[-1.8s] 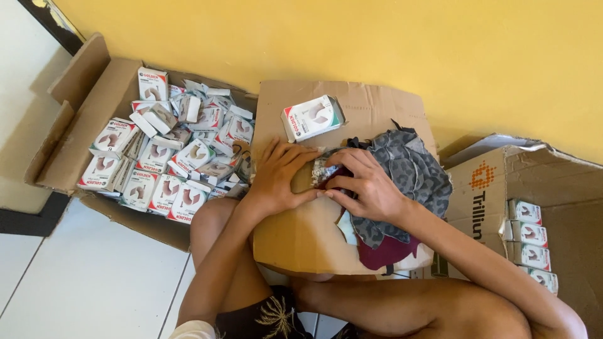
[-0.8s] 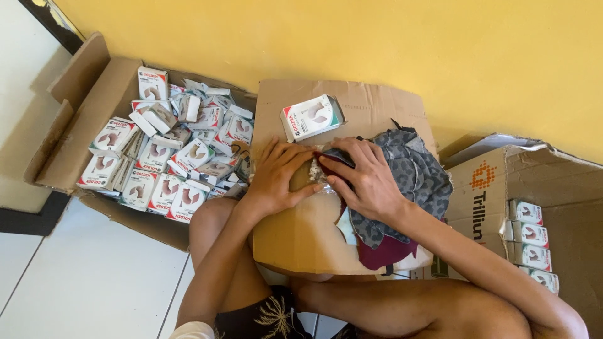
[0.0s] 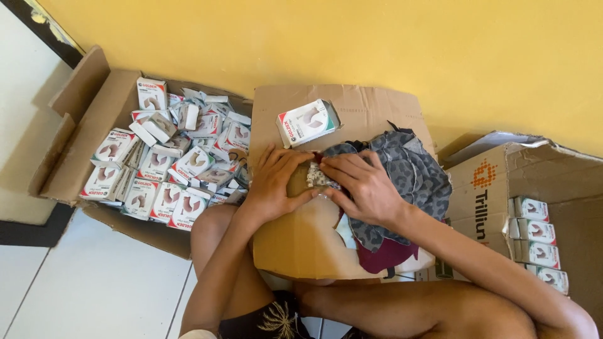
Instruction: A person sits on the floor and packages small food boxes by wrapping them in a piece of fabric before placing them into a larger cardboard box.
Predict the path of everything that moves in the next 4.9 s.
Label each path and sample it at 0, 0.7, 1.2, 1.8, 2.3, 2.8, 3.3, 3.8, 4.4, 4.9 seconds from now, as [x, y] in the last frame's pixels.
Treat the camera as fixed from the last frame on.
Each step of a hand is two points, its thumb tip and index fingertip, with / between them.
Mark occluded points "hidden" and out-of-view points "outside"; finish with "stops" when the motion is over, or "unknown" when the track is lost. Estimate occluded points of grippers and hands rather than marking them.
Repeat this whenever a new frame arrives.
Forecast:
left hand: [316, 195]/[314, 156] [314, 190]/[312, 148] [313, 190]/[311, 148] [312, 190]/[313, 158] [311, 190]/[312, 161] [314, 193]/[308, 167] [315, 195]/[310, 166] [316, 195]/[313, 162] stops
right hand: [325, 190]/[323, 172] [326, 202]/[317, 177] [328, 188]/[326, 157] [326, 188]/[326, 161] [326, 192]/[324, 174] [335, 176]/[334, 164] [333, 194]/[324, 180] [337, 190]/[332, 179] [332, 203]/[328, 192] [326, 205]/[325, 193]

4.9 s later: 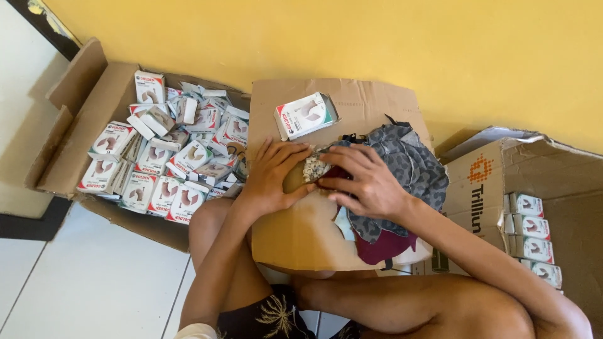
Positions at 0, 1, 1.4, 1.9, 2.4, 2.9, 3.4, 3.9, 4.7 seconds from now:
grey leopard-print and maroon cloth: [389, 187] [387, 187] [387, 188] [386, 187] [387, 187] [386, 187] [385, 187] [378, 188] [375, 190]
small clear bag of white pieces: [316, 169] [311, 174] [312, 175] [311, 175] [311, 175] [312, 176] [312, 177] [309, 180] [304, 183]
left hand: [313, 189]/[312, 154] [314, 189]/[308, 157] [314, 192]/[308, 158] [315, 193]/[307, 158] [314, 191]/[309, 157] [311, 192]/[310, 148] [311, 192]/[304, 138] [312, 194]/[299, 134] [309, 193]/[299, 136]
right hand: [323, 196]/[323, 185] [327, 196]/[317, 177] [325, 185]/[316, 166] [326, 190]/[316, 168] [325, 198]/[317, 172] [319, 183]/[314, 169] [311, 168]/[307, 151] [303, 158]/[302, 158] [297, 179]/[294, 174]

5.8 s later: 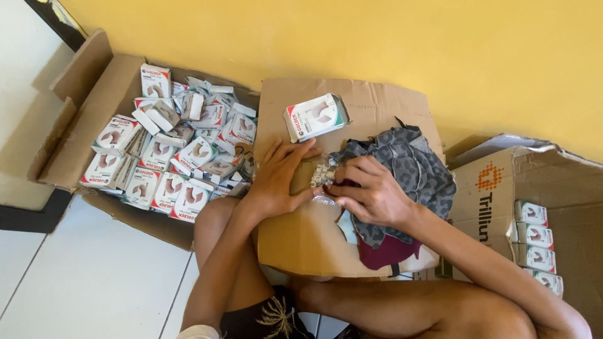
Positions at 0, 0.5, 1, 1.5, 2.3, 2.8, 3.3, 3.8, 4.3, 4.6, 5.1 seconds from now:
right hand: [336, 200]/[333, 195] [338, 211]/[338, 199] [334, 187]/[334, 169] [332, 190]/[325, 159] [329, 190]/[323, 175] [330, 188]/[321, 176] [335, 185]/[328, 183] [331, 193]/[325, 188] [336, 191]/[334, 195] [337, 191]/[340, 198] [334, 188]/[325, 180]

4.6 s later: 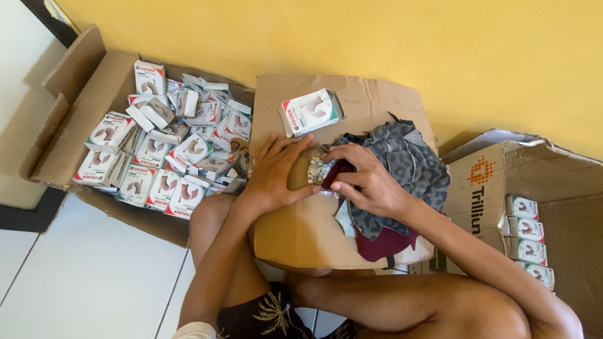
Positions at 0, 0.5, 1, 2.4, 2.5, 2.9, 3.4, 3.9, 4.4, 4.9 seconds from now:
right hand: [331, 184]/[335, 190] [329, 180]/[319, 173] [325, 170]/[319, 155] [326, 177]/[316, 164] [323, 180]/[312, 171] [330, 176]/[320, 178] [335, 178]/[332, 189] [331, 185]/[323, 184] [326, 177]/[314, 169] [330, 171]/[318, 166]

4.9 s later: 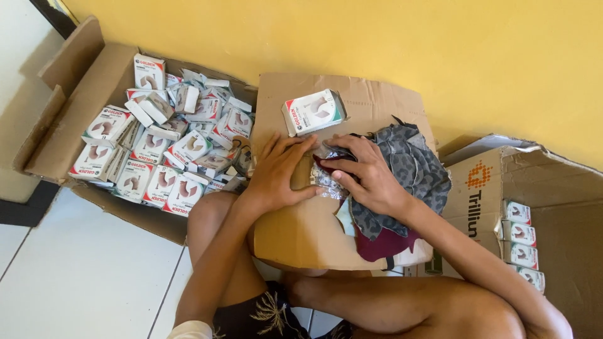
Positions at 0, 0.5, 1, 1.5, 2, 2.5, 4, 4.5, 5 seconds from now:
small clear bag of white pieces: [323, 177] [323, 181] [322, 179] [324, 181] [324, 178] [327, 178] [318, 168] [320, 162] [319, 163]
right hand: [334, 172]/[322, 166] [325, 174]/[316, 163] [331, 183]/[317, 175] [334, 177]/[325, 163] [332, 186]/[326, 171] [340, 174]/[343, 163] [333, 188]/[328, 162] [342, 205]/[329, 181] [336, 202]/[327, 178]

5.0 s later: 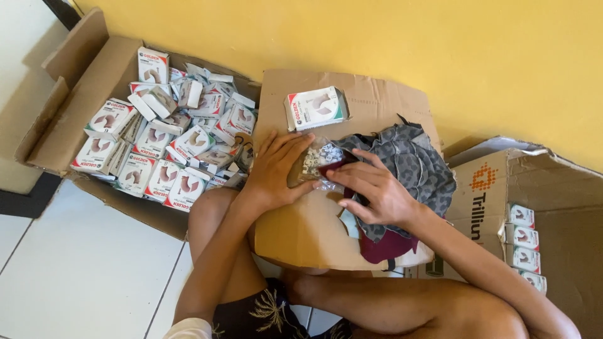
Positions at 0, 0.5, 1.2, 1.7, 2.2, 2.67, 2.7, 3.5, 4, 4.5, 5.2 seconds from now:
small clear bag of white pieces: [321, 162] [319, 162] [318, 170] [323, 173] [315, 173] [318, 172] [319, 174] [319, 171] [319, 176] [317, 173] [319, 168]
right hand: [338, 202]/[329, 178] [332, 193]/[328, 171] [333, 186]/[327, 160] [345, 168]/[333, 156] [317, 193]/[313, 177] [322, 209]/[314, 174] [322, 207]/[315, 171] [329, 212]/[317, 181] [327, 210]/[315, 175] [332, 191]/[324, 160] [334, 207]/[321, 180]

